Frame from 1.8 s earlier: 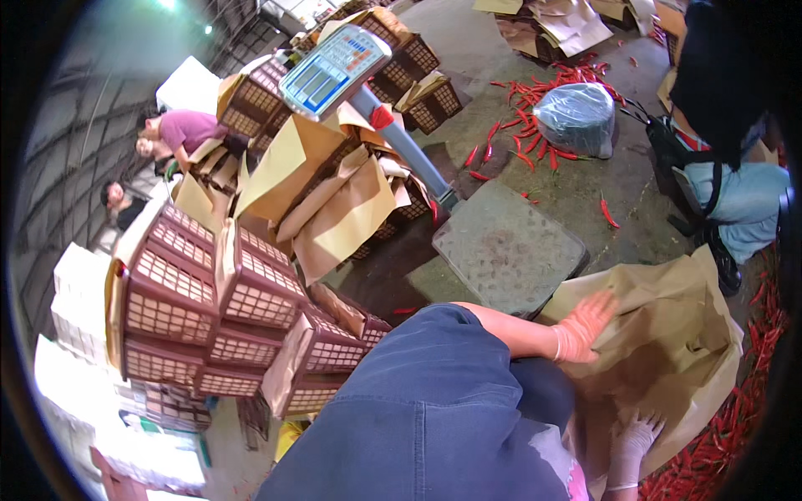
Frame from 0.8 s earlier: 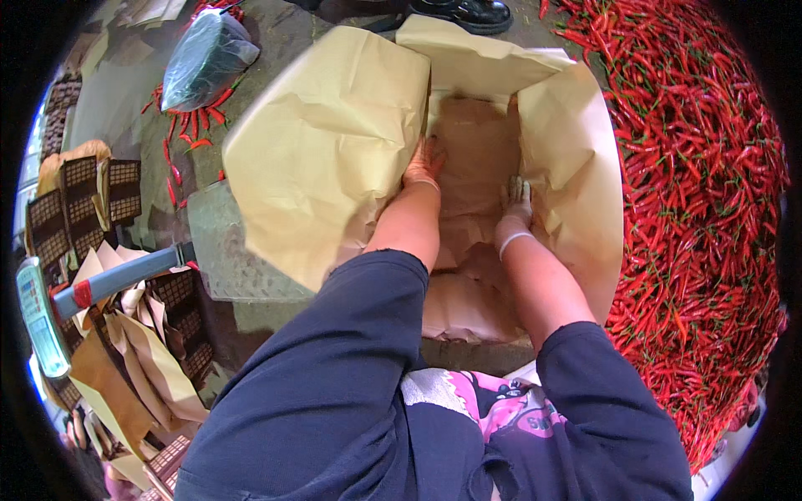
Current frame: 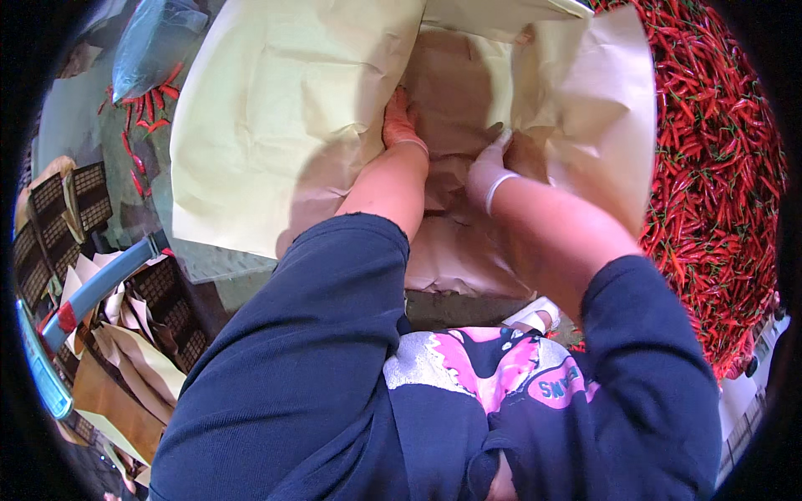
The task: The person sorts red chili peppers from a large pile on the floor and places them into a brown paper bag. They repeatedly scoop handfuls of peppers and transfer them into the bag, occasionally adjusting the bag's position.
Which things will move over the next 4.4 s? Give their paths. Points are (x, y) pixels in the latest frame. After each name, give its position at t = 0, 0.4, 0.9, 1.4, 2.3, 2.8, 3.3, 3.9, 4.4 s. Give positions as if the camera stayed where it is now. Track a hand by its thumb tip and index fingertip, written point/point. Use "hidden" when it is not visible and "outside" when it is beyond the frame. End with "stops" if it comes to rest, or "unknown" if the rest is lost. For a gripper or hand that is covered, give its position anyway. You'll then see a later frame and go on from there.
brown paper-lined crate: (439, 132) (428, 137) (417, 119) (431, 122) (459, 138) (423, 108) (471, 96) (477, 56) (476, 99)
left hand: (406, 131)/(414, 107) (397, 141)/(360, 144) (374, 144)/(383, 146) (393, 209)/(389, 176) (369, 251)/(379, 227) (275, 142)/(285, 135) (278, 75)/(250, 40) (439, 177)/(445, 116) (551, 275)/(569, 260)
right hand: (507, 177)/(497, 138) (503, 180)/(491, 147) (464, 180)/(460, 154) (550, 111)/(557, 85) (552, 105)/(556, 83) (527, 110)/(535, 100) (420, 226)/(413, 185) (589, 219)/(587, 214) (581, 181)/(576, 175)

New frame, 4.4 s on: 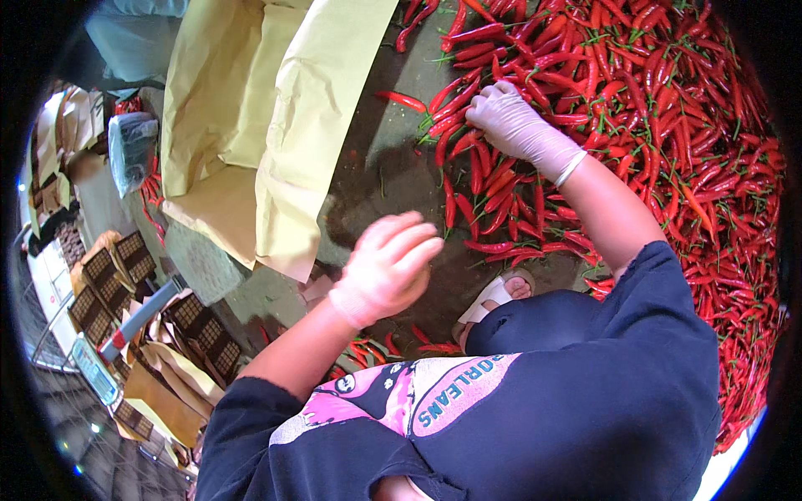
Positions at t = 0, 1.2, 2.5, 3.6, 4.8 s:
handful of red chili peppers: hidden (370, 111) (453, 182) (134, 153) (248, 133)
handful of red chili peppers: hidden (536, 75) (525, 110) (692, 107) hidden
left hand: (417, 263)/(427, 241) (398, 116)/(385, 112) (470, 206)/(438, 192) (121, 151)/(131, 124) (261, 171)/(268, 139)
right hand: (487, 126)/(479, 122) (514, 92)/(521, 50) (518, 145)/(503, 97) (682, 123)/(671, 31) (529, 262)/(529, 224)

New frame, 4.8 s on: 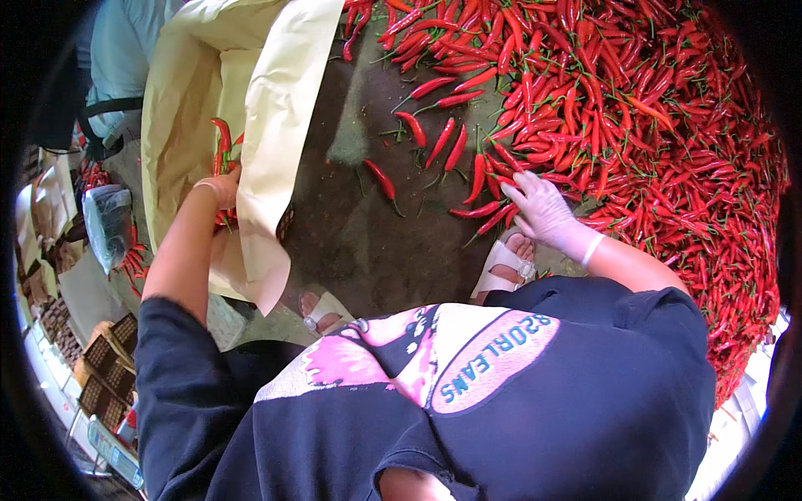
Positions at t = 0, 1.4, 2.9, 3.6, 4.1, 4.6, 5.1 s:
handful of red chili peppers: hidden (425, 120) (209, 98) (241, 126) hidden hidden hidden
handful of red chili peppers: (504, 188) (455, 177) outside hidden hidden hidden hidden
handful of red chili peppers: hidden hidden hidden (337, 162) (337, 162) (337, 156) (476, 120)
handful of red chili peppers: hidden hidden hidden (416, 149) (434, 142) (467, 180) (534, 195)
left hand: (245, 202)/(245, 174) (425, 123)/(417, 114) (248, 90)/(251, 84) (261, 141)/(253, 113) (263, 132)/(268, 110) (337, 170)/(328, 158) (476, 135)/(468, 118)
right hand: (520, 217)/(509, 180) (459, 170)/(456, 164) outside (390, 27)/(379, 32) (446, 161)/(440, 150) (484, 191)/(469, 180) (531, 207)/(529, 190)

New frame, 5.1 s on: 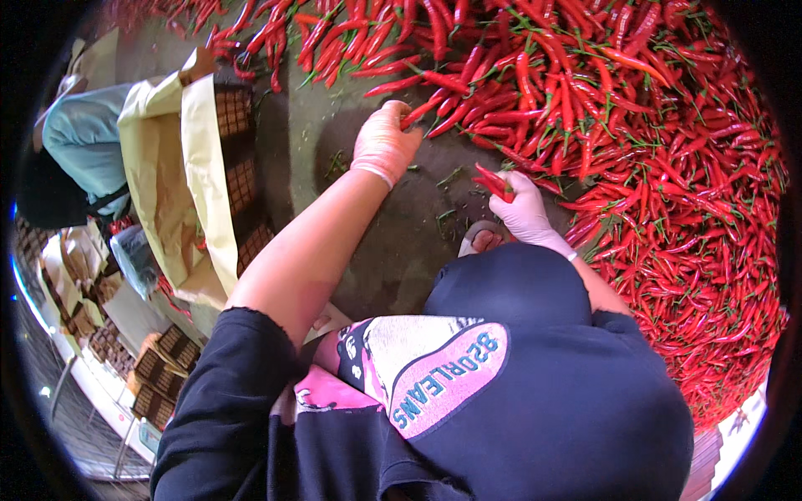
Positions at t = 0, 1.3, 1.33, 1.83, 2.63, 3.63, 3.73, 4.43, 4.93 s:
handful of red chili peppers: (414, 115) (426, 27) (442, 33) (451, 68) (152, 238) (221, 182) (227, 170) hidden hidden
handful of red chili peppers: (496, 185) (484, 123) (484, 122) (480, 129) (58, 284) hidden hidden hidden hidden
left hand: (418, 132)/(407, 114) (451, 51)/(441, 46) (461, 60)/(446, 49) (455, 102)/(450, 96) (166, 249)/(164, 234) (260, 185)/(245, 161) (253, 185)/(234, 161) (297, 152)/(297, 144) (379, 118)/(370, 121)
right hand: (495, 199)/(493, 180) (499, 135)/(487, 105) (497, 132)/(488, 107) (493, 129)/(486, 116) (59, 207)/(66, 110) (430, 112)/(415, 95) (463, 112)/(455, 100) (455, 189)/(442, 174) (476, 142)/(478, 133)

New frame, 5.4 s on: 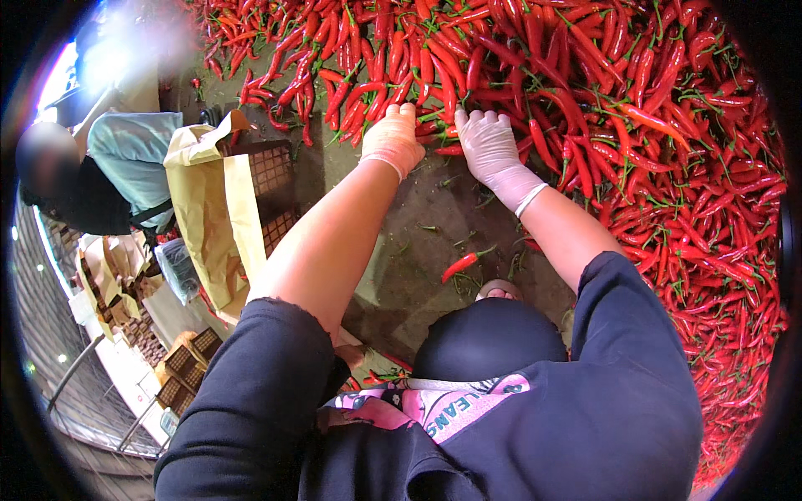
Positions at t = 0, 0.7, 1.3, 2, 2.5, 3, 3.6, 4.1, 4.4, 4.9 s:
handful of red chili peppers: (466, 135) (503, 176) (428, 106) (483, 103) (249, 192) (244, 202) hidden hidden hidden hidden
handful of red chili peppers: (407, 125) (397, 189) (471, 268) (377, 93) (230, 200) (240, 219) hidden hidden hidden hidden
left hand: (414, 148)/(405, 110) (413, 203)/(406, 194) (459, 273)/(458, 261) (386, 102)/(376, 83) (245, 208)/(242, 180) (216, 210)/(222, 205) (214, 196)/(221, 186) (297, 154)/(297, 144) (363, 193)/(364, 185) (363, 206)/(357, 192)
right hand: (473, 131)/(466, 113) (509, 161)/(503, 157) (445, 123)/(443, 84) (473, 103)/(472, 75) (243, 210)/(227, 164) (228, 108)/(235, 93) (355, 111)/(350, 110) (366, 178)/(372, 150) (381, 170)/(387, 163) (408, 9)/outside

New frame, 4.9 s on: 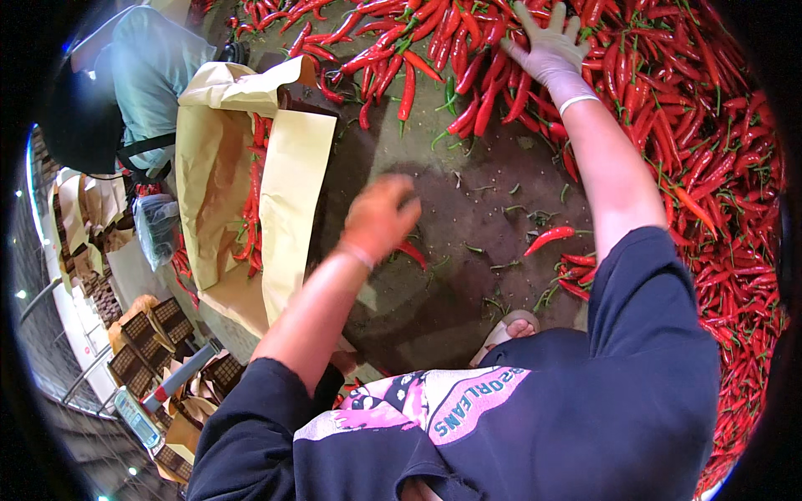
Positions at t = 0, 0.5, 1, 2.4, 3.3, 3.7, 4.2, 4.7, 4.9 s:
handful of red chili peppers: (411, 253) (407, 257) (385, 220) (445, 141) (436, 220) (487, 181) (419, 251) (523, 210) (517, 210)
handful of red chili peppers: hidden hidden hidden (446, 79) (429, 130) (557, 89) (480, 246) (597, 207) (599, 233)
left hand: (408, 213)/(400, 195) (391, 263)/(398, 244) (385, 226)/(379, 210) (443, 161)/(432, 153) (442, 231)/(437, 215) (473, 174)/(475, 161) (429, 237)/(425, 231) (528, 227)/(509, 215) (522, 224)/(511, 202)
right hand: (514, 25)/(526, 4) (490, 203)/(475, 157) (524, 266)/(518, 249) (445, 97)/(458, 84) (440, 148)/(422, 118) (534, 118)/(527, 94) (497, 253)/(492, 217) (587, 224)/(591, 203) (582, 248)/(583, 233)

